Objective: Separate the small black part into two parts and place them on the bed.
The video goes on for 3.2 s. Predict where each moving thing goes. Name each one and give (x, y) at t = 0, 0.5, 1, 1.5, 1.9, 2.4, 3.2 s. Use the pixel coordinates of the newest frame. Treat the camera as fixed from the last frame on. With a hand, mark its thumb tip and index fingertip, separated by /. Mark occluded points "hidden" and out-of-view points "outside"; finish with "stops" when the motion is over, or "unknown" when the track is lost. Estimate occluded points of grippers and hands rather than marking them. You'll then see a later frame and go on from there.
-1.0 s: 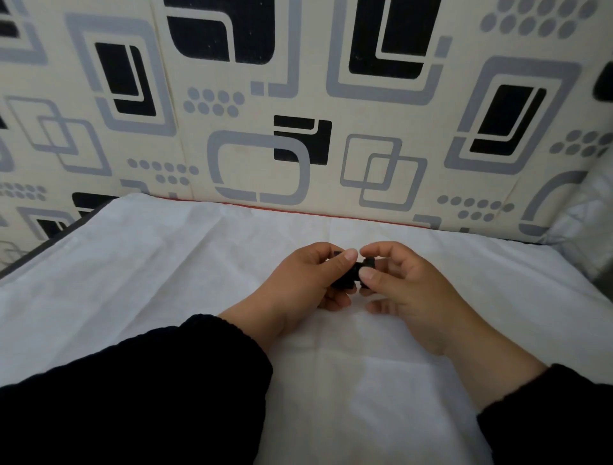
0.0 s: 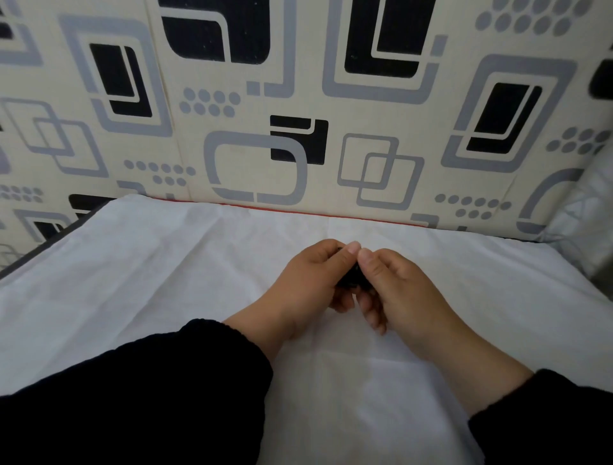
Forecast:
black plastic ring clamp: (349, 276) (346, 268) (333, 252) (341, 259) (341, 260) (342, 260) (331, 281)
small black plastic clip piece: (363, 276) (359, 266) (365, 260) (385, 270) (390, 279) stops
left hand: (358, 241)/(364, 268) (346, 238)/(359, 261) (327, 221)/(339, 258) (334, 234)/(343, 247) (336, 244)/(343, 243) (338, 245)/(346, 247) (329, 281)/(321, 253)
right hand: (359, 243)/(357, 275) (364, 249)/(364, 267) (344, 259)/(352, 253) (367, 271)/(370, 259) (355, 268)/(360, 237) (347, 272)/(346, 238) (338, 291)/(338, 260)

